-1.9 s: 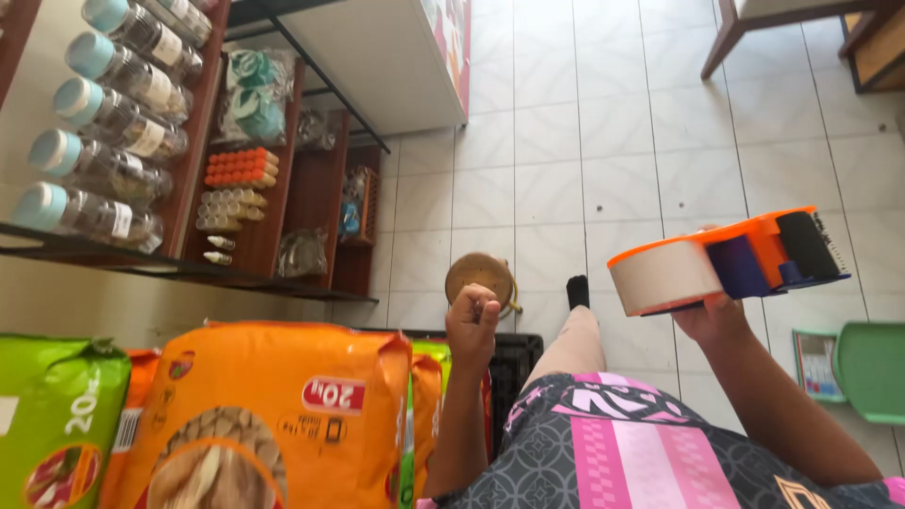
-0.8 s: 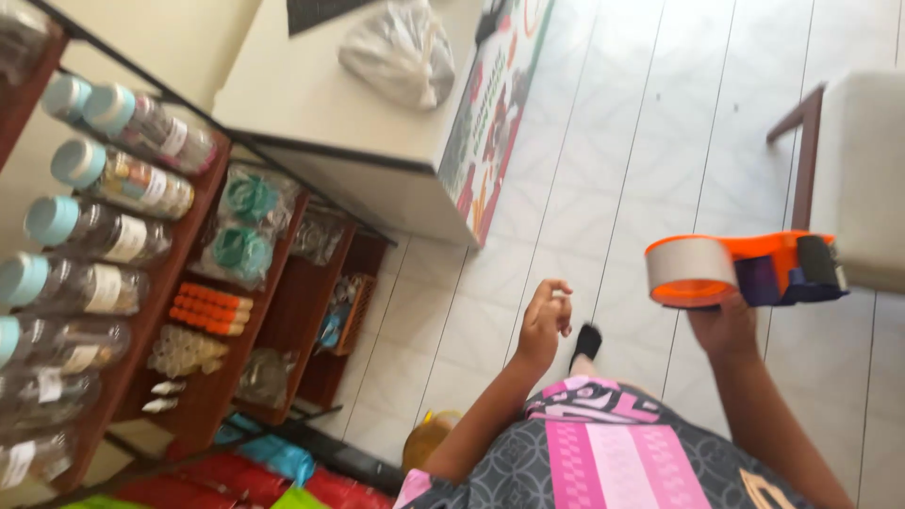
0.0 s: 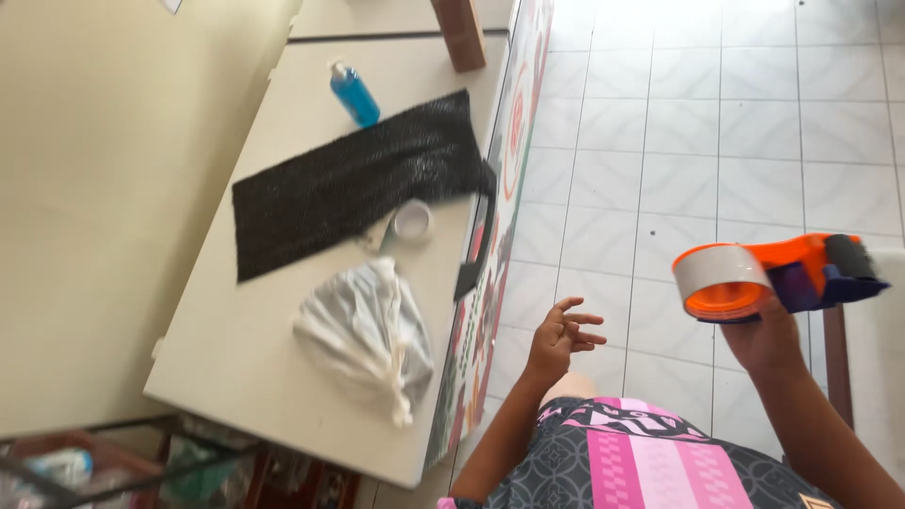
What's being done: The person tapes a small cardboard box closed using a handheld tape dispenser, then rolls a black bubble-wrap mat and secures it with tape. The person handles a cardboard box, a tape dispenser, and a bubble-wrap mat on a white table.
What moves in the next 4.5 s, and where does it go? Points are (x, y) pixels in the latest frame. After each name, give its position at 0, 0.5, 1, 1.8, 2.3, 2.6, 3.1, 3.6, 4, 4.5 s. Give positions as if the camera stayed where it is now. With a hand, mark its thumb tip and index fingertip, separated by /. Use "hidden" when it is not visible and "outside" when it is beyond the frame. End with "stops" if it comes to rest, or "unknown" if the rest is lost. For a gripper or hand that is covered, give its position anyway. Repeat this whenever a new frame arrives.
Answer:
orange and blue tape dispenser: (775, 277) (811, 51) outside outside outside outside outside outside outside outside
left hand: (572, 319)/(580, 303) (599, 151)/(612, 140) outside outside outside outside outside outside outside outside
right hand: (768, 297)/(747, 262) (813, 60)/(787, 60) outside outside outside outside outside outside outside outside

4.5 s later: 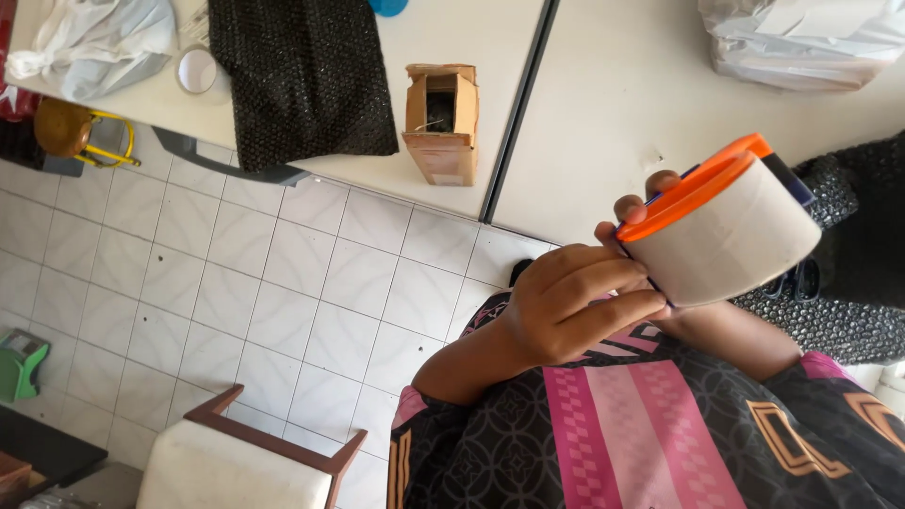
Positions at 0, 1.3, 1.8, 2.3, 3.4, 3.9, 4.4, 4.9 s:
orange and blue tape dispenser: (721, 223) outside (865, 297) (841, 296) (777, 287) (833, 330) (833, 367) (824, 384)
left hand: (666, 311)/(660, 297) (751, 308)/(789, 300) (833, 331)/(783, 297) (806, 312)/(794, 312) (779, 320)/(692, 247) (812, 371)/(725, 293) (816, 415)/(751, 353) (806, 425)/(727, 337)
right hand: (713, 197)/(672, 185) (791, 342)/(885, 239) (867, 299)/outside (824, 314)/(895, 299) (735, 295)/(804, 250) (873, 340)/(885, 318) (842, 380)/(897, 376) (854, 415)/outside

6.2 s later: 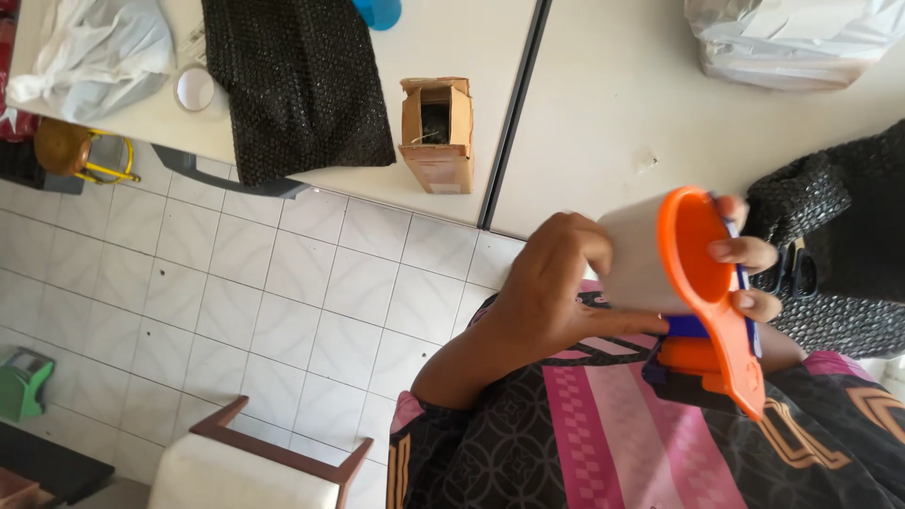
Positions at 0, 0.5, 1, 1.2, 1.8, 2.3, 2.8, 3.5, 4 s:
orange and blue tape dispenser: (687, 294) (711, 306) (733, 316) (740, 319) (846, 321) outside outside outside (858, 323)
left hand: (658, 335)/(603, 262) (681, 344)/(651, 256) (702, 343)/(668, 255) (709, 361)/(669, 267) (822, 381)/(739, 304) (820, 345)/(797, 319) (816, 341)/(803, 332) (767, 322)/(781, 328) (734, 316)/(746, 333)
right hand: (694, 308)/(730, 295) (705, 327)/(761, 327) (721, 338)/(788, 339) (725, 344)/(791, 335) (828, 349)/(891, 286) (881, 333)/outside (876, 343)/outside outside (858, 323)/(897, 297)

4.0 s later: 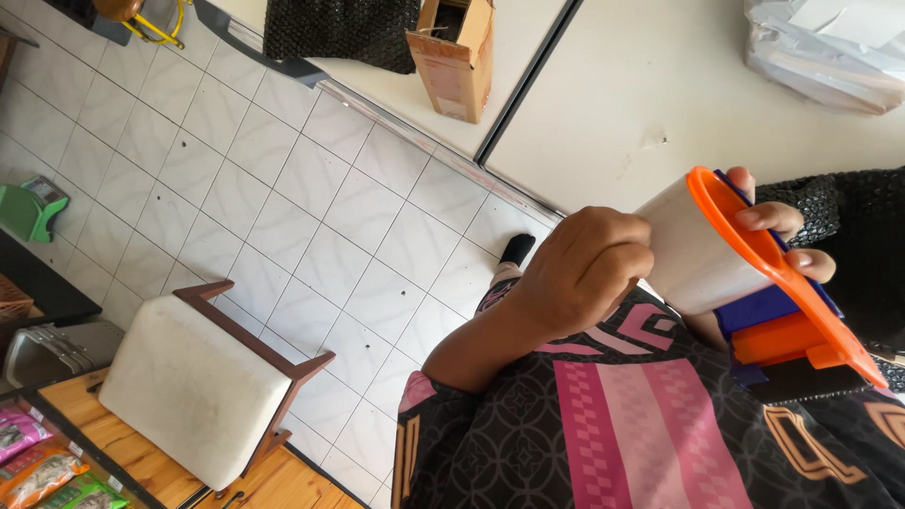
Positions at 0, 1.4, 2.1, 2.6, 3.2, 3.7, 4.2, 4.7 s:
orange and blue tape dispenser: (747, 280) (896, 338) outside outside outside outside outside outside
left hand: (642, 250)/(639, 258) (787, 301)/(800, 285) (875, 391)/outside outside/(895, 350) outside outside outside outside
right hand: (755, 292)/(792, 267) (823, 353)/outside (854, 437)/outside outside outside outside outside outside

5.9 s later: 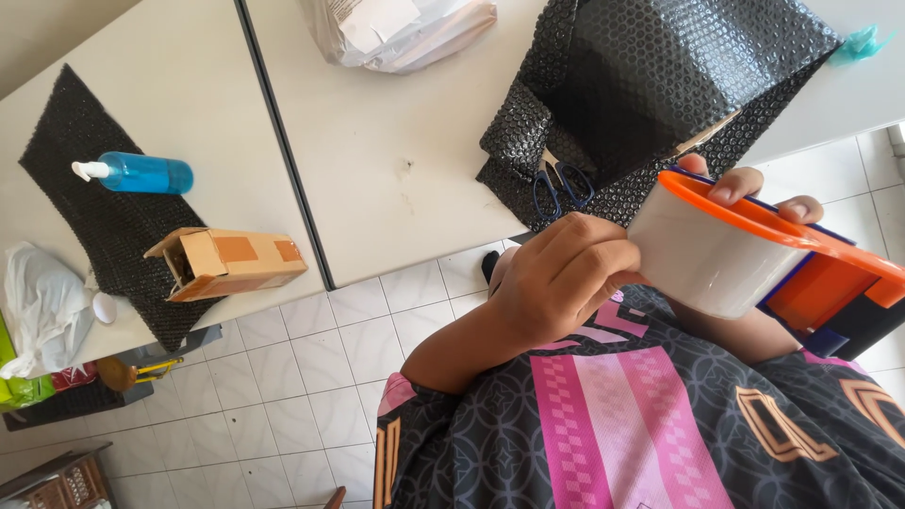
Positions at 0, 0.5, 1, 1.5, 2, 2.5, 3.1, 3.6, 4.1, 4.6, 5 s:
orange and blue tape dispenser: (764, 260) (705, 276) (617, 279) (631, 290) (649, 338) (662, 381) (715, 357) (784, 295) (758, 200) (627, 196) (565, 210)
left hand: (647, 270)/(633, 249) (602, 303)/(574, 285) (525, 300)/(510, 295) (519, 303)/(495, 289) (527, 327)/(501, 311) (550, 343)/(538, 327) (584, 321)/(584, 297) (662, 218)/(661, 207) (624, 180)/(609, 171) (524, 193)/(498, 192) (457, 205)/(440, 223)
right hand: (734, 276)/(792, 222) (725, 289)/(738, 228) (663, 289)/(654, 229) (641, 263)/(648, 221) (663, 303)/(680, 280) (691, 359)/(691, 353) (731, 345)/(760, 321) (784, 301)/(842, 267) (727, 195)/(790, 161) (630, 225)/(658, 164) (550, 235)/(584, 167)

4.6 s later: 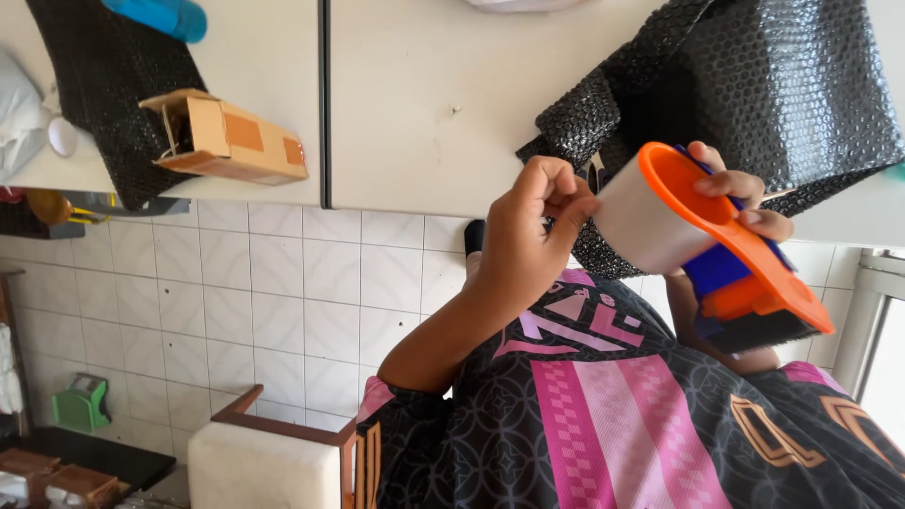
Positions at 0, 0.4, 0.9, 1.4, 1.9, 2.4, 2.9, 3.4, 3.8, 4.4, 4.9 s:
orange and blue tape dispenser: (707, 247) (638, 237) (556, 227) (517, 215) (503, 230) (460, 267) (345, 243) (228, 259) (197, 229) (201, 255) (71, 251)
left hand: (600, 203)/(577, 192) (534, 191)/(506, 201) (475, 177)/(441, 167) (450, 169)/(408, 160) (423, 202)/(384, 195) (400, 276)/(364, 291) (267, 267)/(232, 289) (151, 283)/(116, 288) (60, 202)/(24, 209) (98, 203)/(67, 215) (94, 254)/(73, 244)
right hand: (692, 274)/(754, 230) (601, 249)/(673, 201) (531, 256)/(591, 193) (515, 246)/(553, 181) (501, 250)/(535, 185) (480, 278)/(477, 221) (393, 249)/(383, 189) (277, 266)/(269, 214) (283, 238)/(284, 207) (286, 257)/(267, 235) (205, 199)/(201, 203)

